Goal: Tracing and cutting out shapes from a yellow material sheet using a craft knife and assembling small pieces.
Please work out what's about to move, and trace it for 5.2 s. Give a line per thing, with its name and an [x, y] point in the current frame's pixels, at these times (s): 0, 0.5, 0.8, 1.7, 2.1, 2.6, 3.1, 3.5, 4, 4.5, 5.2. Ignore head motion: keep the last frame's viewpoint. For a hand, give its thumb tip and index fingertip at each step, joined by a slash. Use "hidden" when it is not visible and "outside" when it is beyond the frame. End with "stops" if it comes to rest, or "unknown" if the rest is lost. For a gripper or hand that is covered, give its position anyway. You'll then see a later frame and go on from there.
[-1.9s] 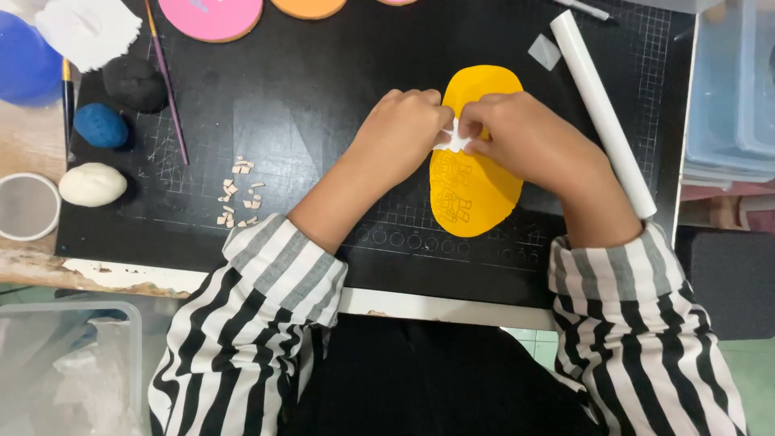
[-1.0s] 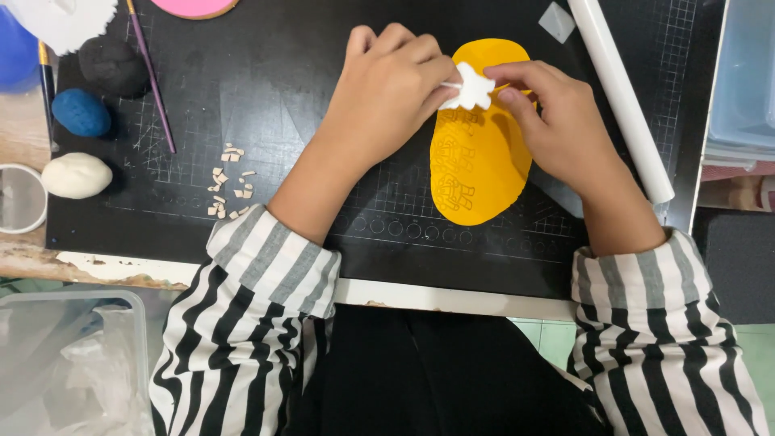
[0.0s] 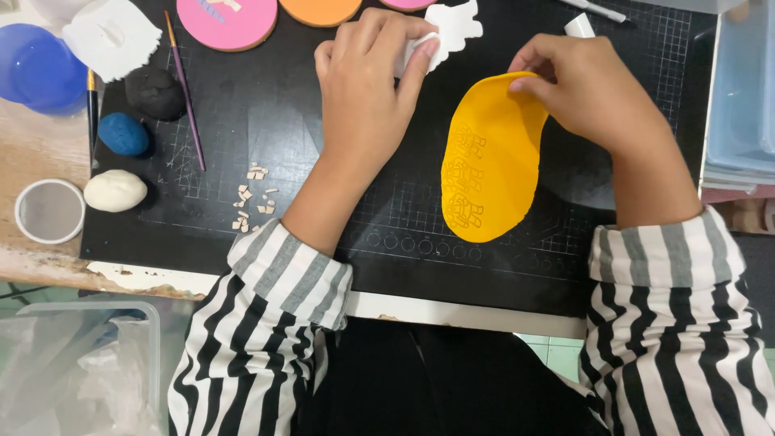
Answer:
white figure-shaped stamp: [446, 30] [445, 29] [445, 33] [445, 36] [455, 44] [479, 93] [472, 104] stops
left hand: [429, 44]/[428, 34] [428, 44]/[428, 32] [429, 46]/[427, 34] [431, 50]/[430, 35] [438, 56]/[435, 41] [473, 84]/[472, 74] [463, 103]/[462, 89] [460, 104]/[458, 94] [460, 104]/[457, 91] [463, 104]/[466, 94] [465, 99]/[461, 95]
right hand: [515, 81]/[513, 75] [504, 71]/[501, 65] [509, 73]/[506, 39] [483, 191]/[469, 138] [489, 184]/[477, 132] [488, 91]/[484, 74] [481, 108]/[480, 85] [490, 106]/[489, 92] [488, 107]/[486, 91] [484, 107]/[484, 94] [484, 105]/[499, 107]

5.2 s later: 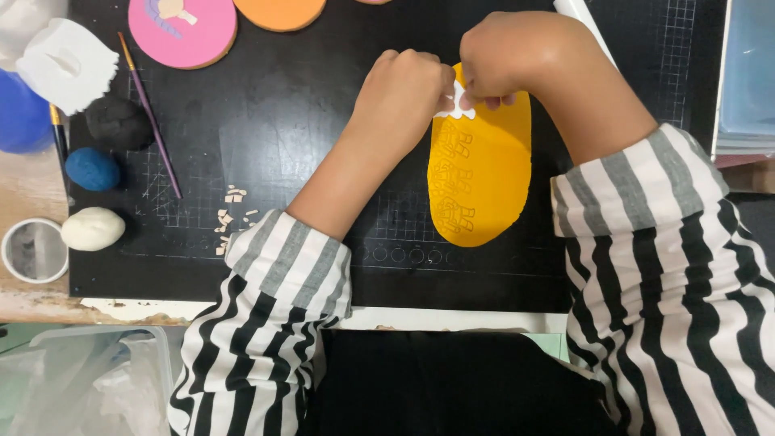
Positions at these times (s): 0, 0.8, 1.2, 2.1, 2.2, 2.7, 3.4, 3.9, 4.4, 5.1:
white figure-shaped stamp: [458, 102] [462, 107] [460, 106] [454, 109] [454, 111] [455, 107] [453, 103] [452, 105] [457, 104] [452, 58]
left hand: [448, 98]/[444, 94] [451, 89]/[447, 85] [447, 91]/[443, 90] [441, 101]/[434, 103] [446, 102]/[438, 103] [450, 107]/[446, 95] [441, 105]/[441, 94] [441, 100]/[436, 97] [445, 103]/[444, 87] [433, 58]/[431, 54]
right hand: [468, 105]/[486, 105] [471, 108]/[473, 103] [463, 112]/[483, 110] [461, 107]/[467, 108] [463, 111]/[469, 109] [484, 127]/[465, 108] [490, 127]/[468, 115] [486, 128]/[460, 105] [472, 124]/[469, 85] [472, 123]/[477, 69]

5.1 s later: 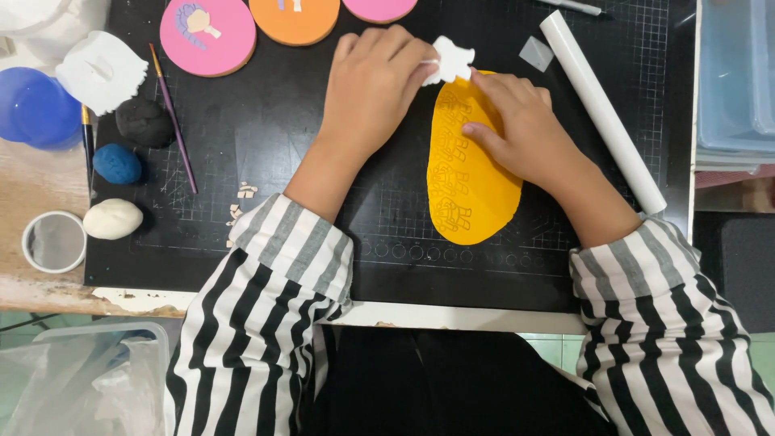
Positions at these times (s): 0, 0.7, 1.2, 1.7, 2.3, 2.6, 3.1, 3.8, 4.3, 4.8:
white figure-shaped stamp: [447, 62] [546, 49] [522, 78] [499, 116] [497, 155] [500, 168] [497, 181] [502, 116] stops
left hand: [430, 62]/[428, 58] [523, 54]/[506, 7] [462, 99]/[484, 83] [465, 118]/[482, 103] [470, 98]/[471, 108] [450, 66]/[467, 78] [415, 56]/[452, 56] [450, 80]/[467, 83] [461, 107]/[476, 108] [465, 117]/[480, 115]
right hand: [466, 123]/[470, 76] [534, 76]/outside [514, 83]/[523, 64] [507, 118]/[508, 105] [494, 166]/[495, 153] [500, 183]/[499, 169] [497, 200]/[495, 181] [517, 111]/[517, 104] stops

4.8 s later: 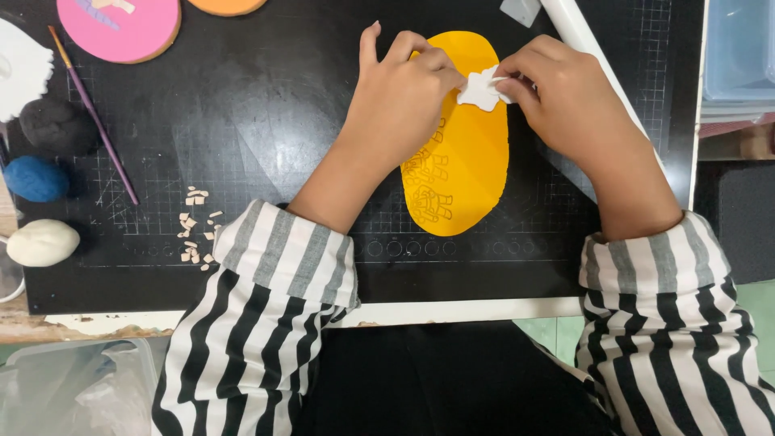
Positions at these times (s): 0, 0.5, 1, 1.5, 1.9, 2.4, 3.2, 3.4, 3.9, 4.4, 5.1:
white figure-shaped stamp: [486, 88] [491, 91] [482, 89] [483, 87] [484, 83] [481, 88] [479, 93] [479, 92] [480, 92] [577, 58] [483, 137]
left hand: [440, 90]/[458, 85] [466, 109]/[462, 93] [466, 113]/[463, 95] [478, 110]/[468, 105] [474, 114]/[465, 108] [472, 119]/[465, 108] [449, 89]/[483, 51] [427, 53]/[455, 18] [405, 37]/[432, 12] [415, 40]/[456, 10] [438, 178]/[449, 149]
right hand: [502, 81]/[502, 73] [504, 89]/[507, 81] [503, 81]/[495, 83] [499, 86]/[501, 91] [486, 82]/[491, 84] [482, 85]/[481, 77] [483, 87]/[485, 77] [483, 91]/[484, 76] [485, 91]/[490, 76] [583, 43]/[592, 44] [497, 134]/[495, 120]

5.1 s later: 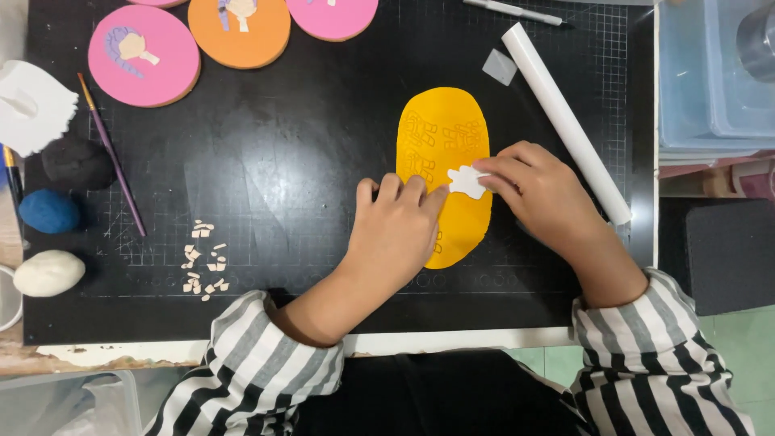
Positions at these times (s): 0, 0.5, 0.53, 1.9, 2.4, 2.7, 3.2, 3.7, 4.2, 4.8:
white figure-shaped stamp: [471, 182] [474, 174] [475, 174] [469, 179] [470, 177] [471, 176] [474, 176] [471, 178] [472, 180] [503, 160]
left hand: [431, 217]/[440, 192] [430, 217]/[444, 190] [430, 217]/[444, 189] [443, 198]/[452, 182] [455, 197]/[454, 179] [458, 197]/[457, 181] [457, 198]/[460, 175] [458, 200]/[461, 175] [350, 233]/[390, 194] [334, 245]/[369, 228]
right hand: [483, 180]/[481, 167] [485, 175]/[486, 165] [485, 175]/[486, 165] [476, 180]/[479, 179] [480, 168]/[481, 173] [475, 172]/[483, 173] [472, 175]/[477, 168] [471, 174]/[479, 168] [478, 181]/[480, 168] [512, 159]/[514, 152]

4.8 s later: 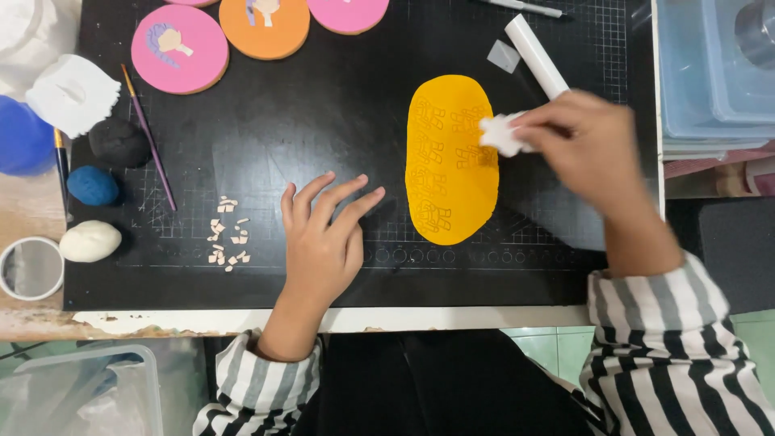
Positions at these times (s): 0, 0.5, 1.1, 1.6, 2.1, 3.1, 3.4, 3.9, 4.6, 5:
white figure-shaped stamp: [505, 133] [585, 67] [571, 78] [563, 106] [514, 177] [471, 191] [473, 190] [477, 191] [475, 190] [469, 187]
left hand: [346, 214]/[379, 195] [345, 213]/[374, 195] [349, 212]/[377, 197] [350, 211]/[378, 195] [471, 283]/[488, 246] [469, 268]/[474, 243] [460, 238]/[456, 204] [459, 224]/[462, 192] stops
right hand: [514, 132]/[515, 124] [595, 63]/[592, 70] [577, 74]/[577, 75] [580, 100]/[578, 99] [524, 177]/[523, 171] [480, 197]/[481, 182] [483, 193]/[483, 183] [478, 197]/[482, 189] [478, 199]/[476, 192] [473, 203]/[467, 194]

